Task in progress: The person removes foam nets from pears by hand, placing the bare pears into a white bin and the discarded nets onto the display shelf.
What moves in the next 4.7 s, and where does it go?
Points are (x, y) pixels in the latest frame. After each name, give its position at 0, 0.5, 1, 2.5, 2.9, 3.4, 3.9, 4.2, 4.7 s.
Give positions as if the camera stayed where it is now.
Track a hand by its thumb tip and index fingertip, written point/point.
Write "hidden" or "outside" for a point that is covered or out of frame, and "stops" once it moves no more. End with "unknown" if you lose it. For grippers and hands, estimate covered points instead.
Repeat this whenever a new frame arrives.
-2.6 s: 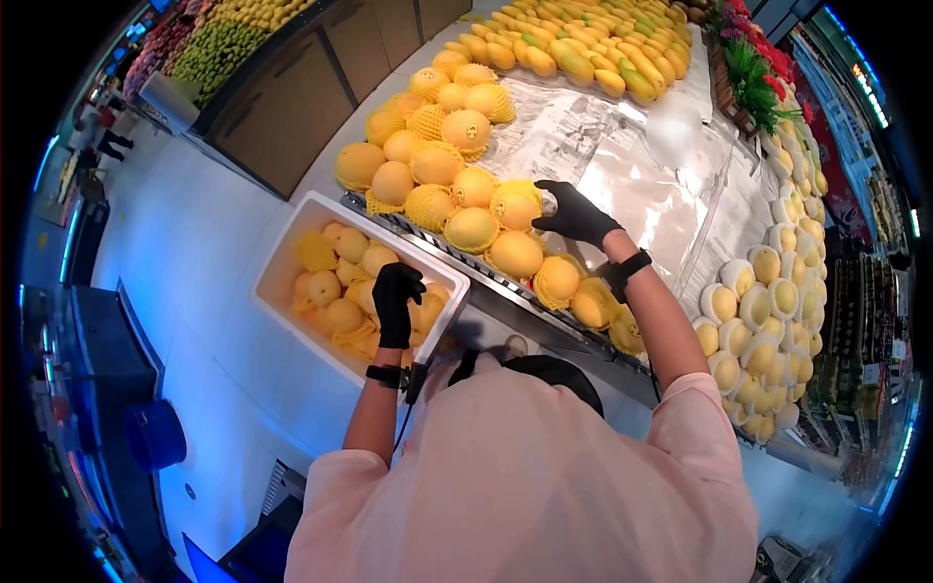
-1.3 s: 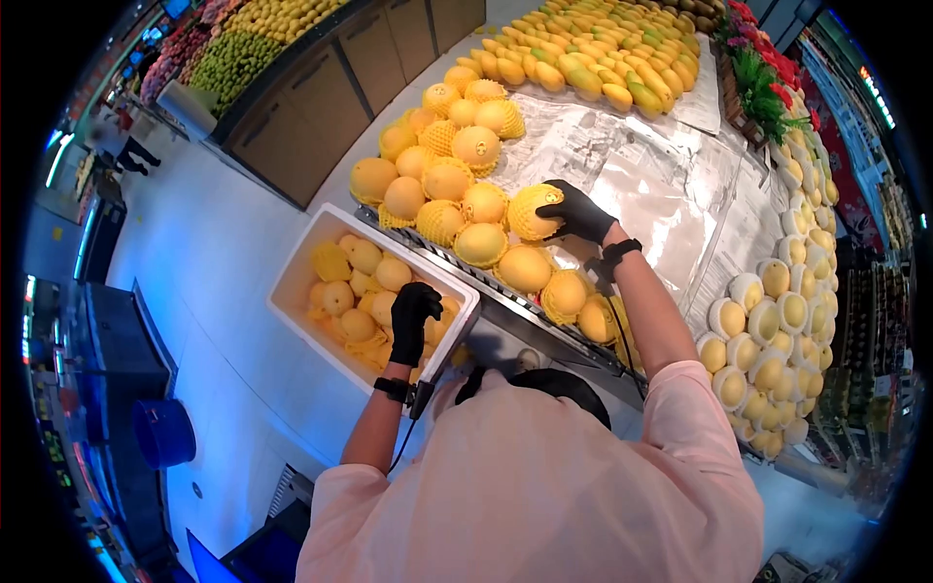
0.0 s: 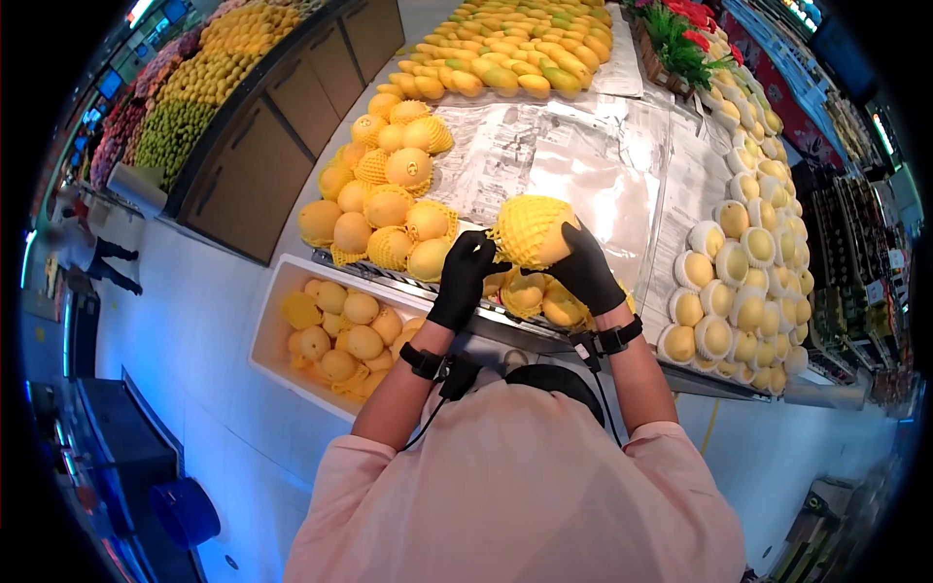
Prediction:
large yellow pear: (538, 232) (533, 245) (540, 241) (437, 275) (405, 294) (318, 311) (283, 357) (325, 361) (363, 327)
yellow foam net: (526, 230) (512, 239) (544, 214) (543, 248) (515, 246) (405, 292) (337, 338) stops
left hand: (493, 242)/(494, 244) (481, 245)/(482, 249) (494, 257)/(483, 229) (471, 300)/(454, 268) (445, 314)/(422, 283) (350, 312)/(329, 299) (307, 352)/(286, 341) (314, 360)/(326, 348) (354, 321)/(368, 316)
right hand: (566, 225)/(546, 206) (556, 247)/(541, 223) (550, 248)/(563, 210) (570, 249)/(576, 239) (550, 257)/(555, 249) (464, 283)/(470, 273) (395, 322)/(395, 301) (424, 307)/(424, 293) (466, 306)/(465, 305)

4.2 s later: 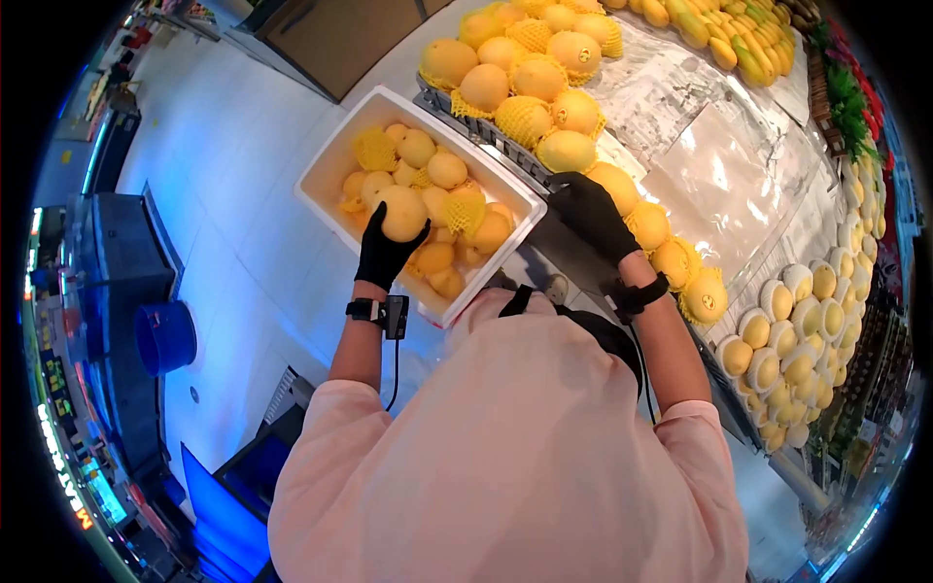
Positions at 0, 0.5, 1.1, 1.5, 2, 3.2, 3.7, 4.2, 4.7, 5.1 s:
large yellow pear: (399, 213) (453, 190) (473, 193) (473, 192) (483, 191) hidden hidden hidden hidden hidden
left hand: (390, 207)/(404, 199) (447, 181)/(462, 182) (483, 176)/(470, 185) (475, 184)/(468, 189) (482, 192)/(483, 196) (612, 162)/(608, 146) (632, 105)/(620, 79) (628, 44)/(603, 20) (603, 54)/(594, 19) (603, 52)/(594, 20)
right hand: (553, 199)/(554, 184) (598, 219)/(594, 217) (622, 233)/(616, 230) (662, 246)/(655, 236) (733, 274)/(730, 262) (752, 288)/(749, 275) (748, 284)/(743, 272) (754, 277)/(750, 265) (754, 267)/(750, 257) (753, 265)/(750, 255)

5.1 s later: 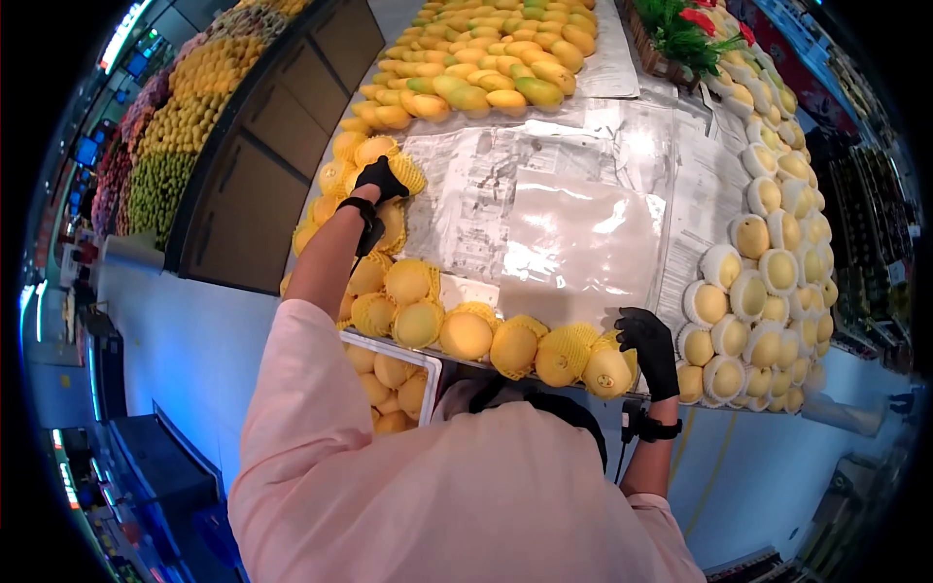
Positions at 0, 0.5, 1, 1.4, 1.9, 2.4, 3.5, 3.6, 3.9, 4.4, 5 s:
large yellow pear: (401, 175) (387, 159) (448, 195) (518, 277) (550, 283) (541, 289) (520, 281) (522, 280) (516, 276) (519, 312) (511, 318)
yellow foam net: (408, 175) (391, 154) (452, 188) (522, 269) (559, 279) (558, 288) (548, 286) (554, 286) (572, 290) (582, 289) (578, 314)
left hand: (407, 194)/(388, 161) (401, 162)/(390, 149) (440, 196)/(447, 191) (522, 276)/(524, 258) (551, 316)/(526, 256) (548, 324)/(525, 263) (499, 293)/(515, 271) (494, 289)/(516, 274) (478, 286)/(513, 278) (526, 350)/(504, 274) (514, 344)/(504, 302)
right hand: (628, 324)/(623, 312) (634, 330)/(628, 316) (597, 319)/(590, 303) (559, 317)/(539, 272) (558, 321)/(580, 262) (556, 316)/(573, 269) (582, 303)/(577, 279) (590, 299)/(585, 277) (603, 300)/(599, 279) (616, 307)/(613, 288) (617, 320)/(612, 301)

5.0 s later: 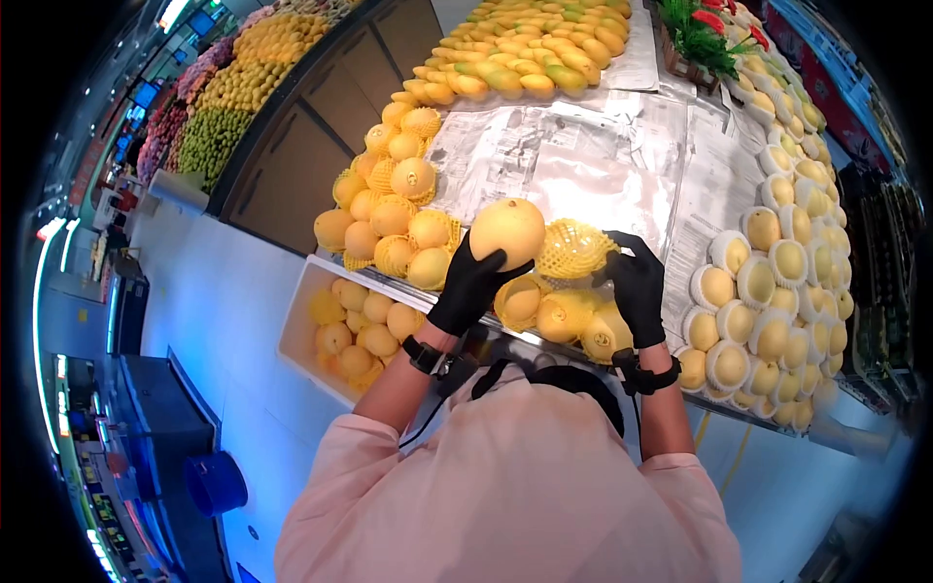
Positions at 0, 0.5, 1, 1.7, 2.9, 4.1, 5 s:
large yellow pear: (507, 235) (440, 287) (382, 335) (301, 367) (404, 389) hidden hidden
yellow foam net: (573, 249) (560, 264) (530, 264) (375, 333) hidden hidden hidden
left hand: (505, 252)/(505, 226) (477, 308)/(452, 277) (408, 347)/(394, 325) (292, 374)/(305, 359) (413, 402)/(399, 384) (383, 305)/(390, 315) (426, 204)/(397, 164)
right hand: (610, 257)/(606, 239) (596, 264)/(591, 248) (563, 272)/(567, 260) (395, 342)/(405, 332) (417, 359)/(426, 350) (544, 302)/(541, 290) (607, 290)/(599, 275)

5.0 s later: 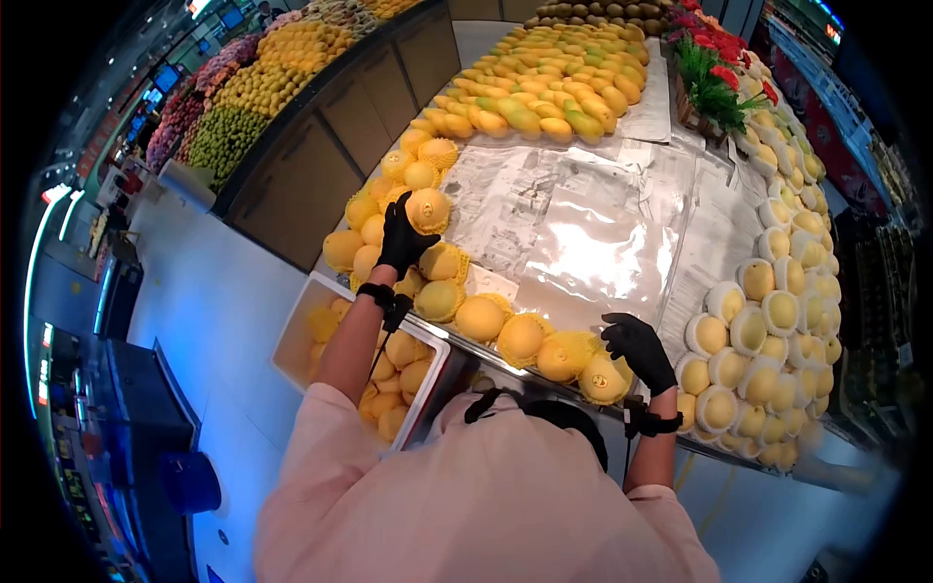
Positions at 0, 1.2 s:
netted yellow pear with sticker: (427, 211) (421, 192)
left hand: (440, 237)/(416, 194) (433, 206)/(417, 178)

